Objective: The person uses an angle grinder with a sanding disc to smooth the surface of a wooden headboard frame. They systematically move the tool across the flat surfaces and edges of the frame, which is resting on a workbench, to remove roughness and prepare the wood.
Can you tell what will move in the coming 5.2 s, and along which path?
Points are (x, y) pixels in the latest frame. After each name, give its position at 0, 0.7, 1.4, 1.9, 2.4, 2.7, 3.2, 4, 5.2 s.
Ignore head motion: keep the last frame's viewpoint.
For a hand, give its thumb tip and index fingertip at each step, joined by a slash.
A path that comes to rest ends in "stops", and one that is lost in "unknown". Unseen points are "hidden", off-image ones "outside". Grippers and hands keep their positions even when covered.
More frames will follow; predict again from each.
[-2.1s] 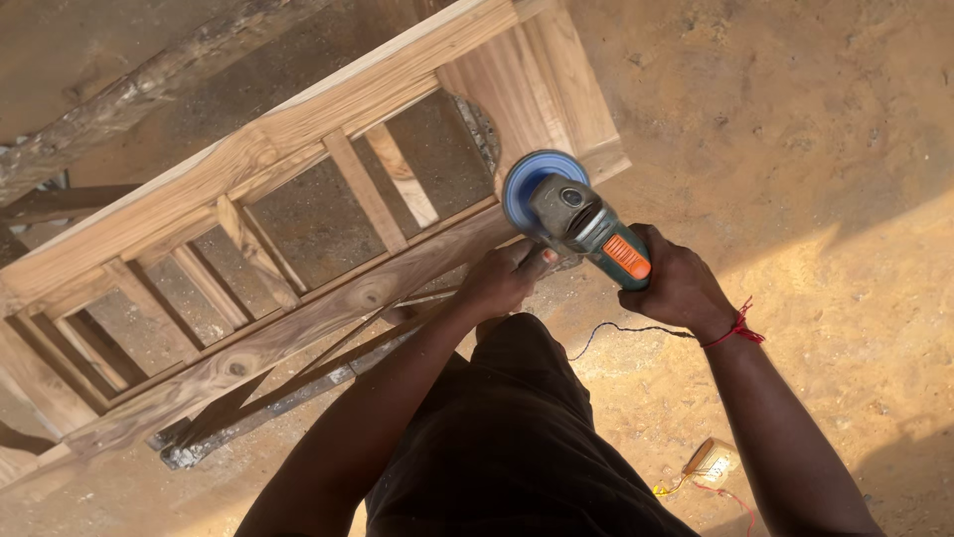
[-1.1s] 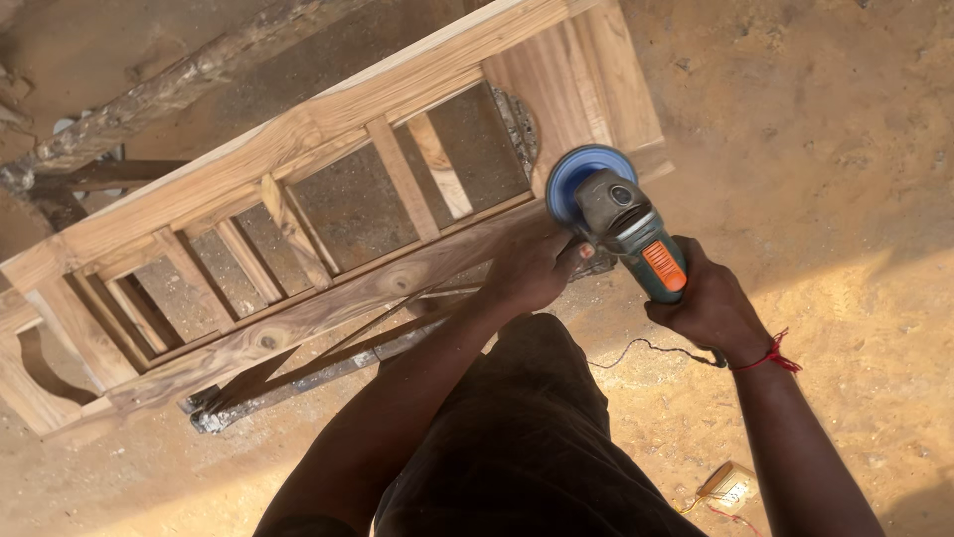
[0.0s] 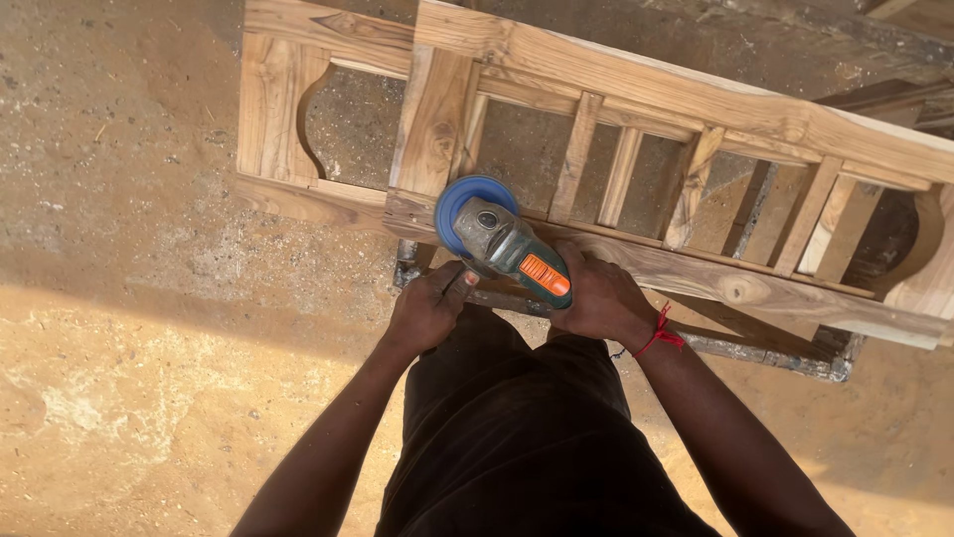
angle grinder with blue sanding disc: (507, 248) (478, 92) (429, 206) (455, 72) (568, 67) (642, 84) (773, 153) (928, 230) (901, 284)
left hand: (473, 274)/(472, 264) (442, 119)/(445, 125) (403, 238)/(415, 241) (418, 103)/(422, 126) (533, 93)/(518, 113) (607, 104)/(587, 124) (741, 160)/(707, 165) (906, 219)/(851, 217) (878, 278)/(831, 274)
right hand: (556, 317)/(558, 250) (540, 171)/(530, 90) (505, 252)/(482, 186) (524, 151)/(512, 82) (616, 154)/(616, 83) (680, 178)/(685, 113) (783, 243)/(807, 190) (895, 311)/(929, 270) (884, 355)/(909, 317)

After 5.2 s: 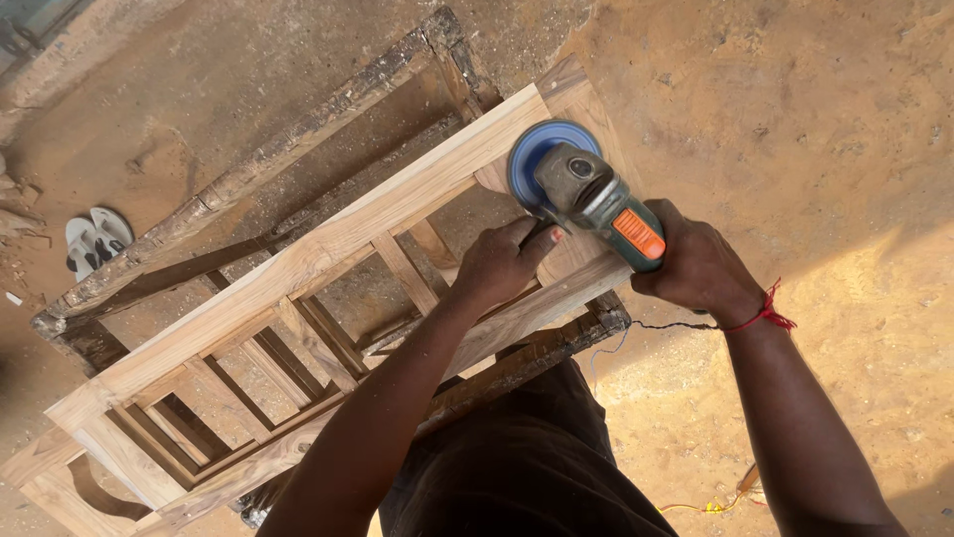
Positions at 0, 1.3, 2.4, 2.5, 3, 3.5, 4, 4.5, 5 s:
angle grinder with blue sanding disc: (599, 200) (456, 219) (621, 326) (632, 338) (479, 198) (606, 257) (622, 296) (569, 215) (479, 142)
left hand: (556, 232)/(547, 237) (424, 259)/(431, 264) (587, 351)/(579, 336) (594, 355)/(585, 340) (436, 216)/(433, 220) (560, 273)/(546, 271) (582, 315)/(567, 295) (523, 227)/(502, 226) (434, 163)/(417, 178)
right hand: (640, 277)/(643, 214) (520, 289)/(514, 227) (645, 390)/(656, 341) (641, 403)/(660, 350) (518, 291)/(537, 236) (620, 335)/(644, 277) (636, 362)/(657, 309) (570, 291)/(601, 254) (503, 230)/(523, 177)

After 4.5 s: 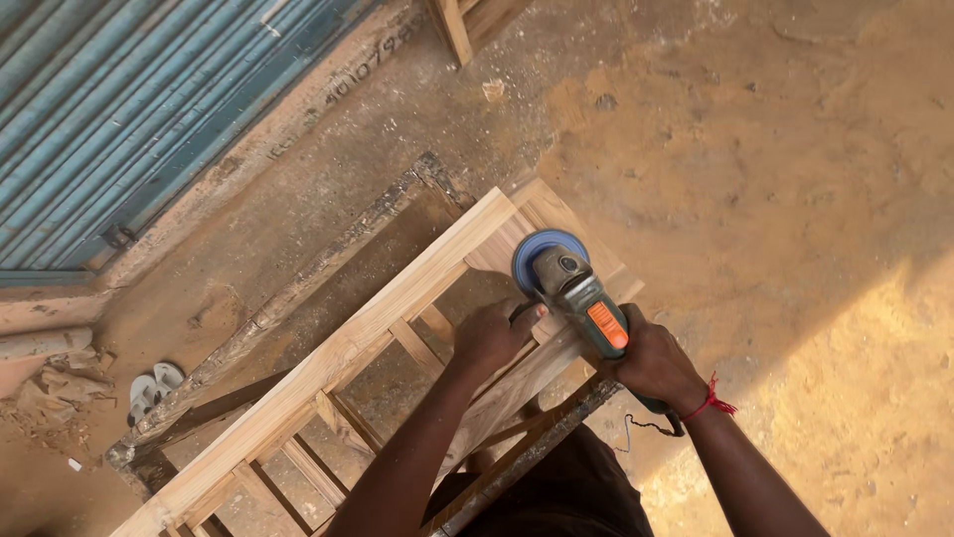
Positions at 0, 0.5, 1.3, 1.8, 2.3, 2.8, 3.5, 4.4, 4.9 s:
angle grinder with blue sanding disc: (580, 294) (494, 246) (270, 417) (229, 495) outside (243, 519) outside (412, 507) (502, 444)
left hand: (543, 310)/(523, 313) (460, 268)/(443, 283) (258, 457)/(285, 465) outside/(255, 533) outside outside outside outside (491, 493)/(499, 491)
right hand: (595, 361)/(615, 323) (526, 315)/(535, 269) (331, 448)/(317, 399) (293, 508)/(265, 458) outside/(318, 534) (304, 536)/(275, 489) outside/(318, 529) (479, 529)/(444, 468) (571, 476)/(544, 423)

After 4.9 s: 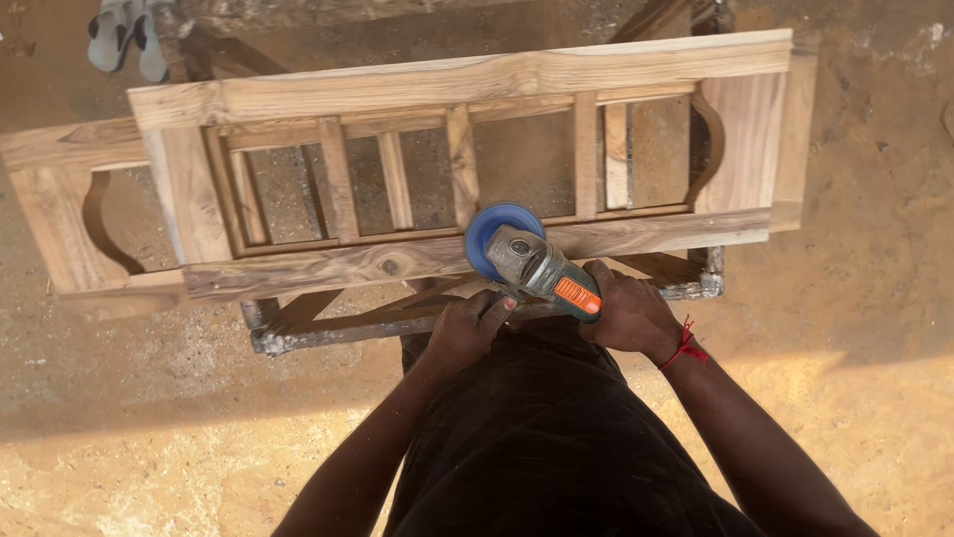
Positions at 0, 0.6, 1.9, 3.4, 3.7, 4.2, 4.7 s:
angle grinder with blue sanding disc: (540, 268) (670, 275) (740, 280) (244, 297) (356, 288) (568, 294) (727, 300)
left hand: (510, 300)/(503, 309) (638, 297)/(616, 301) (704, 285)/(666, 280) (229, 336)/(253, 334) (327, 323)/(336, 320) (532, 316)/(527, 303) (703, 309)/(677, 301)
right hand: (586, 329)/(587, 276) (696, 344)/(706, 287) (735, 351)/(758, 313) (314, 331)/(306, 283) (409, 338)/(411, 279) (598, 358)/(613, 303) (730, 366)/(751, 324)

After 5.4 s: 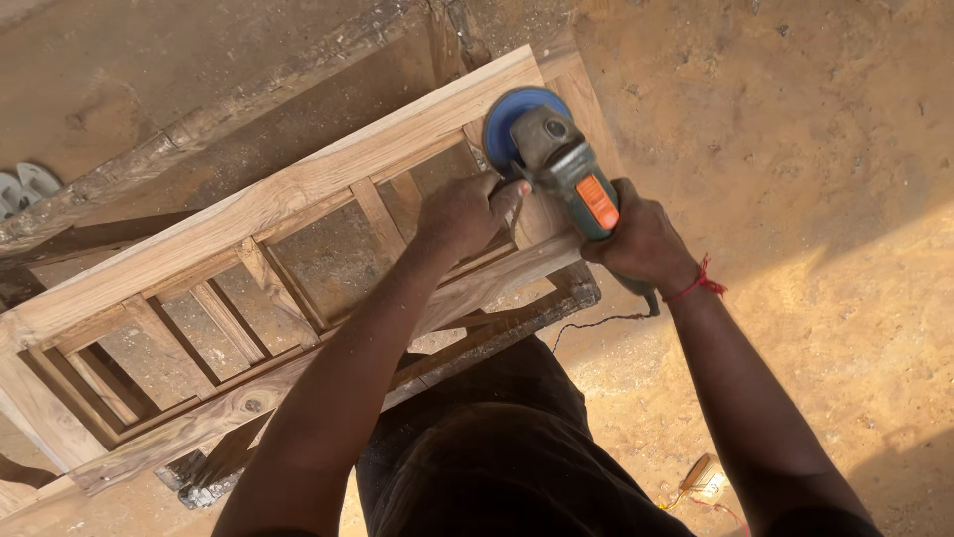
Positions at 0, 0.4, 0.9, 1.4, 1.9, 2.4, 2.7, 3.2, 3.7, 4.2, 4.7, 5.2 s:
angle grinder with blue sanding disc: (568, 166) (509, 83) (592, 270) (558, 153) (614, 267) (514, 281) (355, 340) (193, 446) (468, 359) (664, 247) (438, 307) (221, 411)
left hand: (525, 187)/(504, 199) (470, 124)/(460, 143) (562, 295)/(545, 289) (516, 174)/(500, 187) (576, 284)/(557, 289) (477, 308)/(465, 295) (331, 383)/(333, 368) (197, 478)/(216, 462) (434, 399)/(436, 383) (623, 271)/(602, 267) (414, 349)/(407, 333) (217, 454)/(233, 439)
right hand: (586, 248)/(601, 195) (561, 175)/(568, 114) (625, 328)/(629, 276) (583, 237)/(597, 178) (629, 330)/(643, 279) (541, 345)/(547, 286) (414, 381)/(404, 323) (249, 458)/(226, 419) (510, 417)/(508, 359) (673, 323)/(693, 272) (494, 358)/(485, 303) (276, 424)/(257, 378)

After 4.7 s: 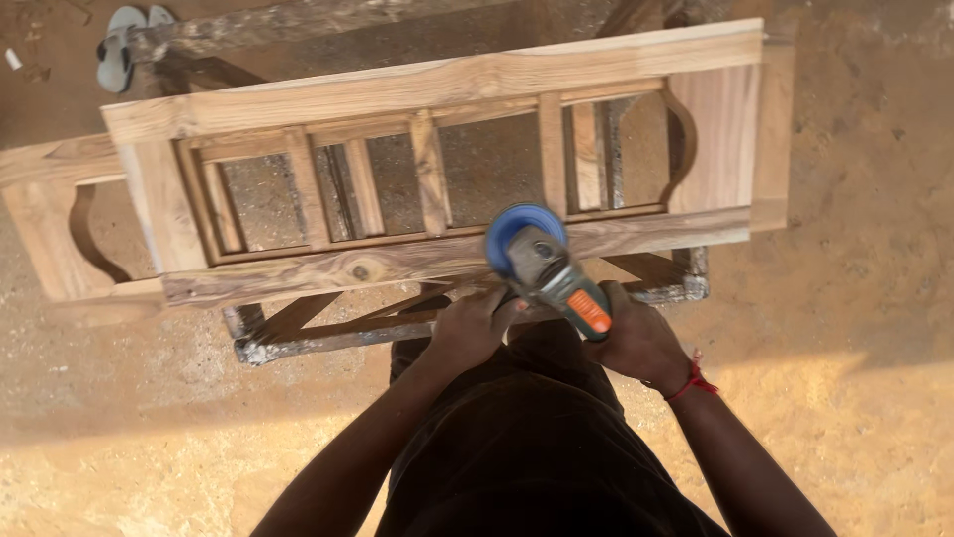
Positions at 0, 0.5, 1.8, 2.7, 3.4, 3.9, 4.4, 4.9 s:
angle grinder with blue sanding disc: (556, 279) (304, 280) (226, 240) (318, 96) (627, 110) (797, 142) (724, 281) (625, 244)
left hand: (522, 305)/(509, 290) (283, 319)/(292, 314) (198, 276)/(218, 278) (274, 129)/(292, 144) (575, 131)/(560, 137) (747, 145)/(695, 154) (687, 279)/(651, 271) (574, 255)/(562, 237)
right hand: (587, 346)/(599, 294) (363, 315)/(358, 265) (281, 264)/(281, 210) (355, 173)/(369, 109) (637, 206)/(669, 147) (776, 242)/(815, 193) (714, 356)/(747, 312) (619, 326)/(654, 273)

